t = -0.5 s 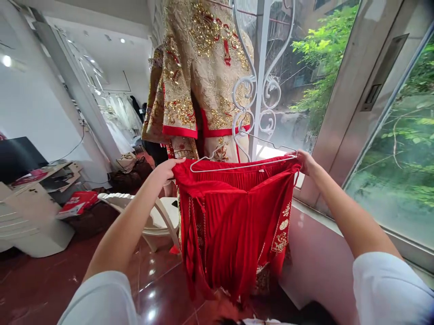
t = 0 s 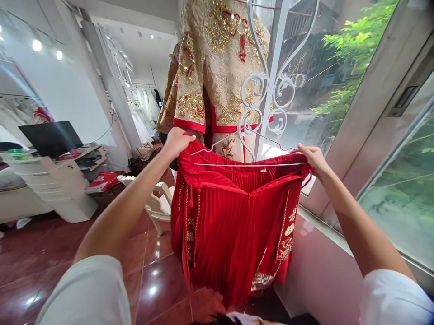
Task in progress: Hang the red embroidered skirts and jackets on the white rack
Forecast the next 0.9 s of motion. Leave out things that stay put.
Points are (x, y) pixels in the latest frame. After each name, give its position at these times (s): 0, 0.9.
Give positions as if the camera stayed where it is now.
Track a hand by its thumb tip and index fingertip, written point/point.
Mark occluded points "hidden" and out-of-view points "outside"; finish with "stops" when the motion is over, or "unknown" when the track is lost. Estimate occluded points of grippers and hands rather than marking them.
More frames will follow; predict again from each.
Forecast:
red embroidered pleated skirt: (236, 226) (259, 228)
white wire hanger: (248, 153) (265, 157)
right hand: (297, 144)/(293, 154) (318, 154)/(315, 154)

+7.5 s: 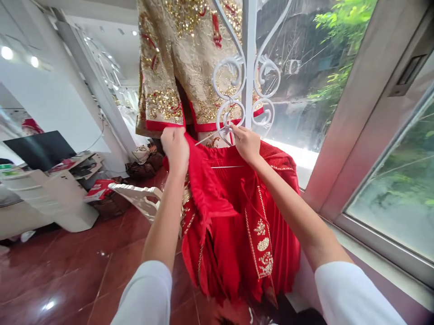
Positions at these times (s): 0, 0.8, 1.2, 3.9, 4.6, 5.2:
red embroidered pleated skirt: (234, 221) (233, 226) (237, 221) (225, 230) (232, 223) (235, 220)
right hand: (236, 132)/(228, 126) (255, 151)/(254, 144) (268, 143)/(264, 148) (201, 173)/(197, 174) (262, 141)/(260, 147) (275, 144)/(279, 155)

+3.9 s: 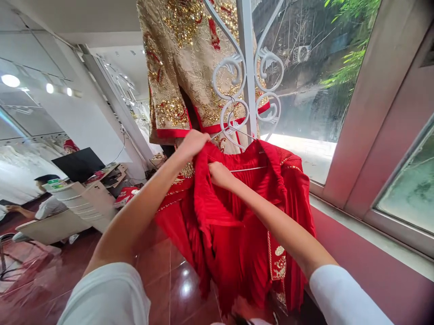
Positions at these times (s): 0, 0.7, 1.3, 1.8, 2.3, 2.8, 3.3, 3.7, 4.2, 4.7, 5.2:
red embroidered pleated skirt: (237, 230) (245, 223) (247, 219) (241, 217) (244, 205) (246, 210) stops
left hand: (208, 133)/(203, 143) (204, 150)/(203, 155) (190, 164)/(196, 168) (176, 198)/(177, 199) (231, 187)/(231, 187) (239, 204)/(235, 205) (258, 228)/(262, 236) (240, 226)/(245, 224) (244, 221)/(239, 218) (244, 222)/(240, 217) (242, 225)/(239, 226)
right hand: (210, 174)/(207, 175) (269, 137)/(268, 143) (283, 139)/(289, 150) (281, 184)/(296, 172) (250, 199)/(251, 206) (270, 215)/(272, 226) (252, 221)/(249, 224) (249, 223)/(251, 229) (247, 228)/(251, 237) (243, 227)/(249, 236) (239, 232)/(244, 239)

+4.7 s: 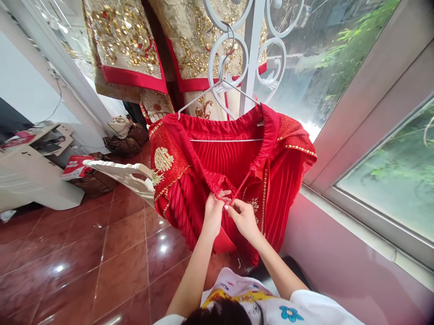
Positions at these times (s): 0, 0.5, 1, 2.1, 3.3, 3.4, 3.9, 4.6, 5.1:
red embroidered pleated skirt: (229, 185) (230, 186) (231, 185) (234, 187) (234, 196) (234, 197) (236, 199) stops
left hand: (227, 200)/(222, 195) (224, 203)/(221, 204) (219, 205)/(213, 204) (238, 199)/(240, 203) (236, 163)/(233, 168) (235, 163)/(235, 170) (232, 155)/(231, 152) (205, 141)/(206, 143) (255, 139)/(245, 140)
right hand: (226, 205)/(231, 214) (221, 209)/(226, 216) (227, 203)/(228, 212) (238, 202)/(234, 206) (249, 158)/(254, 161) (249, 160)/(253, 162) (250, 153)/(249, 164) (262, 158)/(266, 164) (249, 136)/(239, 134)

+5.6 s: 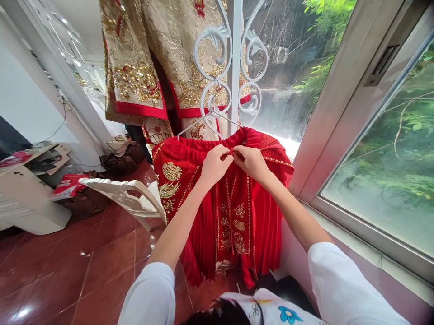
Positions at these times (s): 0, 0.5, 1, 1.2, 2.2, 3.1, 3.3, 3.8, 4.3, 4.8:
red embroidered pleated skirt: (225, 206) (223, 204) (222, 203) (224, 204) (219, 204) (216, 205) (217, 204) (217, 207) (221, 200) (221, 192)
left hand: (229, 156)/(228, 161) (219, 160)/(219, 167) (218, 161)/(218, 167) (218, 158)/(217, 162) (168, 133)/(167, 131) (151, 148)/(146, 147) (151, 163)/(151, 169) (145, 165)/(140, 161) (206, 196)/(202, 188) (222, 212)/(220, 203)
right hand: (236, 153)/(231, 155) (245, 152)/(247, 155) (255, 160)/(263, 169) (261, 147)/(265, 156) (241, 117)/(240, 117) (245, 137)/(244, 122) (253, 130)/(259, 141) (261, 135)/(261, 137) (230, 203)/(228, 194) (230, 200)/(231, 204)

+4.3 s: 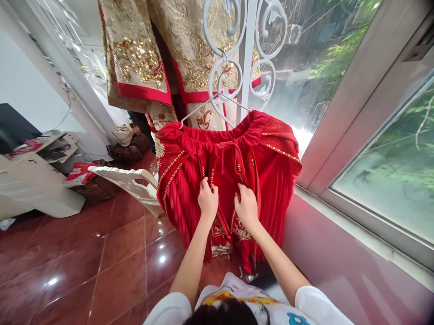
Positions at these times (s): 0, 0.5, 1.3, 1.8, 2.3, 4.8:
red embroidered pleated skirt: (229, 190) (228, 182) (227, 183) (225, 185) (228, 190) (226, 199)
left hand: (212, 185)/(209, 177) (229, 202)/(226, 193) (227, 205)/(227, 200) (229, 202)/(230, 206) (183, 158)/(186, 157) (178, 119)/(174, 128)
right hand: (237, 193)/(235, 185) (237, 190)/(237, 194) (226, 193)/(225, 199) (222, 154)/(221, 158) (281, 128)/(279, 125) (274, 122)/(275, 132)

